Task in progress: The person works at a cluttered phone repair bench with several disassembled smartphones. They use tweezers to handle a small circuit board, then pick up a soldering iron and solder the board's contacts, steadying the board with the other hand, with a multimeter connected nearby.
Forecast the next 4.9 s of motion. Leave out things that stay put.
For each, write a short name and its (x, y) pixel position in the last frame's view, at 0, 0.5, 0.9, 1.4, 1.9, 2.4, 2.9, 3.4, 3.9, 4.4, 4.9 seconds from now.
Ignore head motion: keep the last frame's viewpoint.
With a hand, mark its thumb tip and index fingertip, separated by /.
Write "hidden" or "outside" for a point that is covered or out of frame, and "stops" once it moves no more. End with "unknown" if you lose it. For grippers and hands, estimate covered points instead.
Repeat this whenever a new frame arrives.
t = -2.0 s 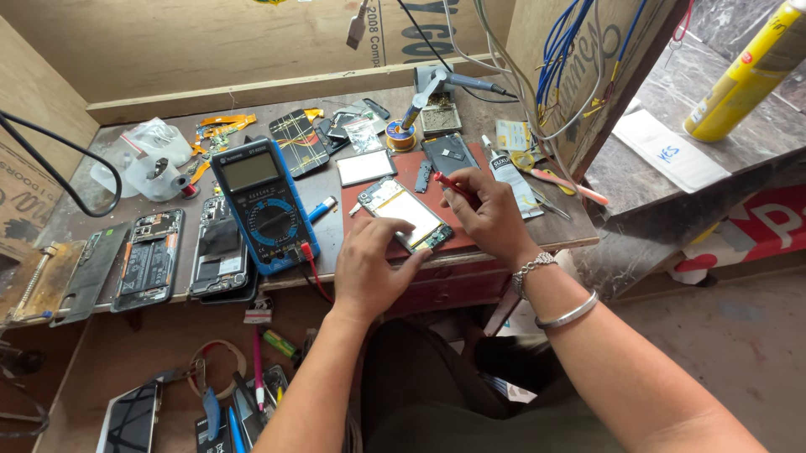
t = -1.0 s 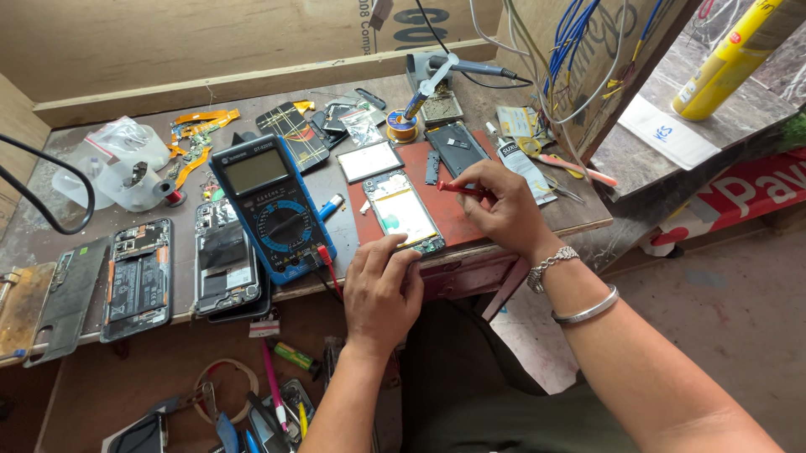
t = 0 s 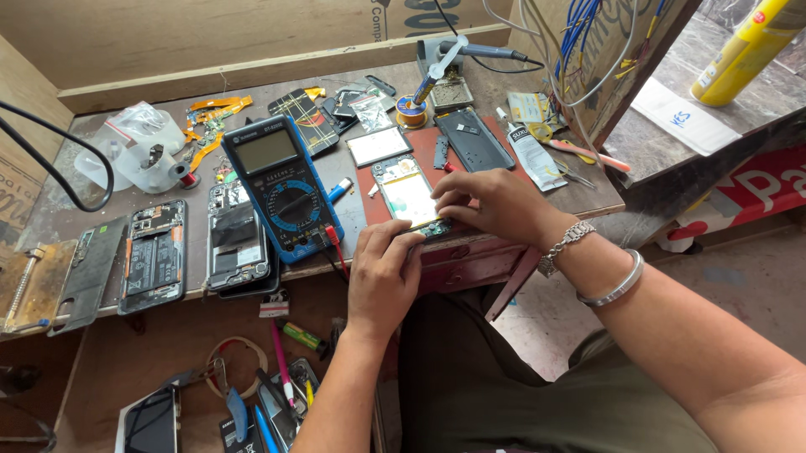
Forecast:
left hand: (418, 247)/(419, 236) (417, 254)/(419, 237) (405, 257)/(405, 241) (396, 250)/(394, 239) stops
right hand: (444, 213)/(441, 197) (441, 218)/(442, 208) (426, 226)/(429, 216) (417, 219)/(416, 215) (419, 224)/(423, 221) (420, 221)/(423, 216) (423, 223)/(427, 221) (426, 218)/(425, 215) (420, 216)/(421, 214) (416, 219)/(425, 216) (424, 227)/(435, 223)

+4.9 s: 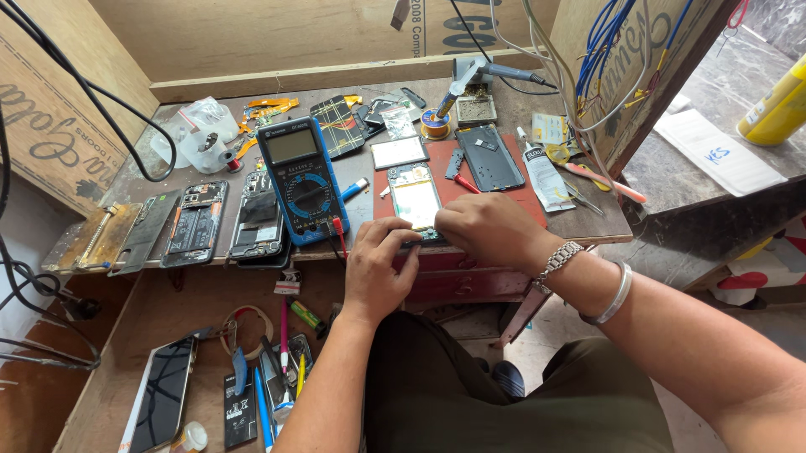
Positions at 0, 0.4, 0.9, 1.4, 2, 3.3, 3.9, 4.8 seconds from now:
metal tweezers: (583, 201) (583, 201) (583, 201) (583, 201) (576, 188) (507, 210) (498, 203) (496, 243)
right hand: (443, 232)/(454, 229) (440, 228)/(446, 225) (442, 231)/(448, 225) (482, 211)/(485, 201) (593, 200)/(592, 187) (533, 265)/(514, 254) (465, 217)/(472, 204) (447, 243)/(451, 227)

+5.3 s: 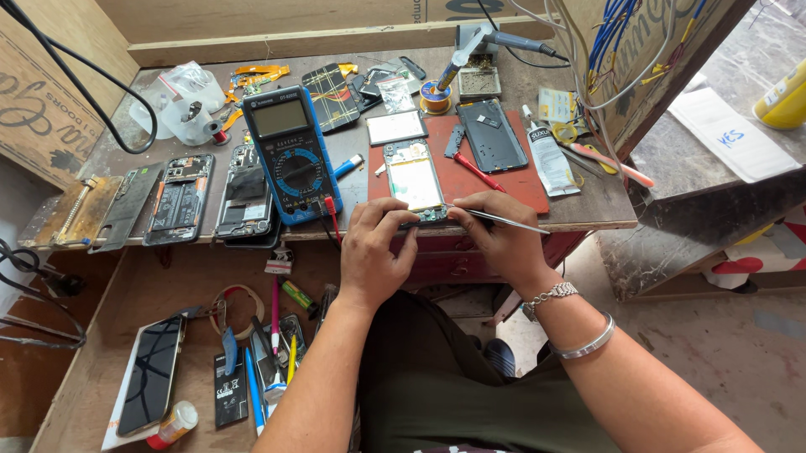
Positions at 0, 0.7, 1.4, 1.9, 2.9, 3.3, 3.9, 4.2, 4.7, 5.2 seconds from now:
metal tweezers: (504, 220) (516, 223) (496, 256) (495, 254) (484, 270) (478, 271) (485, 267) (481, 266) (469, 270) (470, 270)
right hand: (453, 215)/(457, 204) (457, 215)/(464, 206) (458, 239)/(462, 227) (455, 238)/(456, 226) (448, 244)/(454, 239) (445, 243)/(451, 238) (448, 244)/(457, 234) (445, 241)/(453, 233) stops

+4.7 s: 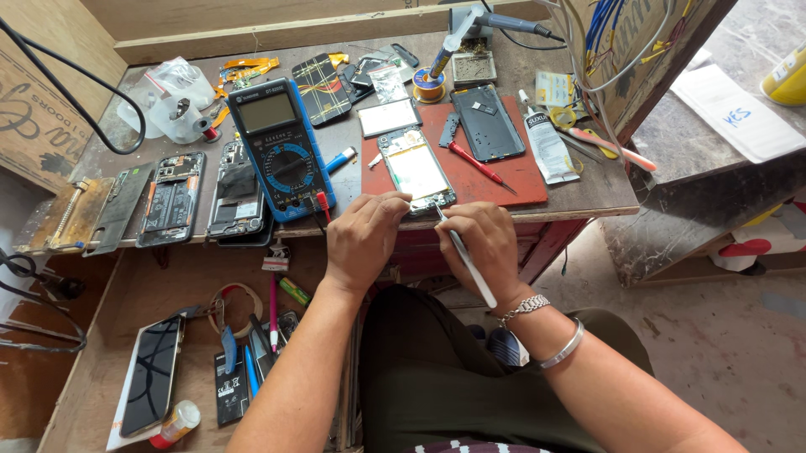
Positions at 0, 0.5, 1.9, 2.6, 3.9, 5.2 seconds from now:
metal tweezers: (469, 260) (469, 260) (512, 205) (508, 192) (483, 237) (492, 231)
small green circuit board: (431, 203) (431, 201) (408, 186) (410, 177) (420, 212) (426, 212)
left hand: (400, 207)/(402, 203) (403, 206)/(404, 203) (380, 187)/(379, 189) (383, 176)/(382, 181) (413, 218)/(405, 220) (409, 222)/(407, 218)
right hand: (440, 231)/(445, 224) (440, 231)/(447, 224) (471, 184)/(481, 175) (470, 179)/(480, 169) (446, 212)/(455, 208) (447, 199)/(466, 200)

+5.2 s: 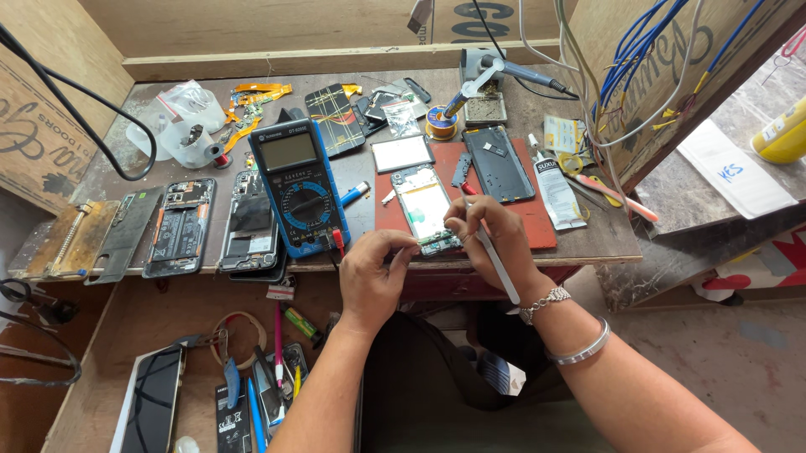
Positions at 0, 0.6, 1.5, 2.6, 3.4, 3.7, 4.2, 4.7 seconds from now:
opened smartphone with white interior: (426, 209) (426, 209) (426, 209) (450, 201) (446, 198) (463, 181) (491, 155) (487, 151)
metal tweezers: (495, 258) (605, 244) (482, 262) (478, 235) (467, 227) (495, 217) (514, 177) (505, 172)
small green circuit board: (435, 239) (433, 228) (417, 215) (410, 215) stops
left hand: (413, 245)/(412, 241) (416, 248)/(411, 245) (406, 238)/(398, 235) (403, 233)/(395, 232) stops
right hand: (451, 224)/(470, 226) (576, 204)/(599, 212) (440, 250)/(474, 227) (460, 242)/(480, 203) (448, 230)/(470, 194) (466, 218)/(498, 186) (487, 185)/(516, 150) (479, 179)/(508, 149)

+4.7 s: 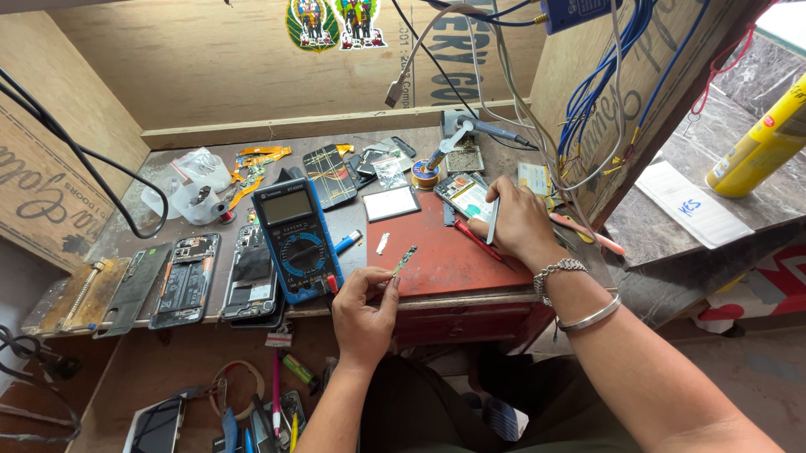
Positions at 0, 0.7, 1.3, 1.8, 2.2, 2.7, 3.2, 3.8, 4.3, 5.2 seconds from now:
red precision screwdriver: (481, 243) (481, 243) (453, 268) (528, 215) (545, 199) (546, 213) stops
metal tweezers: (492, 219) (550, 244) (456, 263) (532, 221) (534, 208) (494, 223) (457, 247) (458, 247) (452, 236) (462, 237)
left hand: (396, 279)/(391, 278) (393, 279)/(387, 279) (391, 279)/(385, 276) (392, 279)/(386, 277) (390, 279)/(384, 279) (388, 282)/(382, 279) (393, 283)/(384, 278) (404, 275)/(397, 272) (396, 264)/(390, 260) (401, 269)/(398, 261)
right hand: (469, 226)/(493, 198) (531, 218)/(526, 202) (463, 279)/(467, 263) (535, 232)/(536, 222) (547, 217)/(549, 203) (506, 239)/(502, 223) (479, 255)/(476, 242) (483, 256)/(482, 248) (477, 247)/(478, 238) (487, 249)/(488, 243)

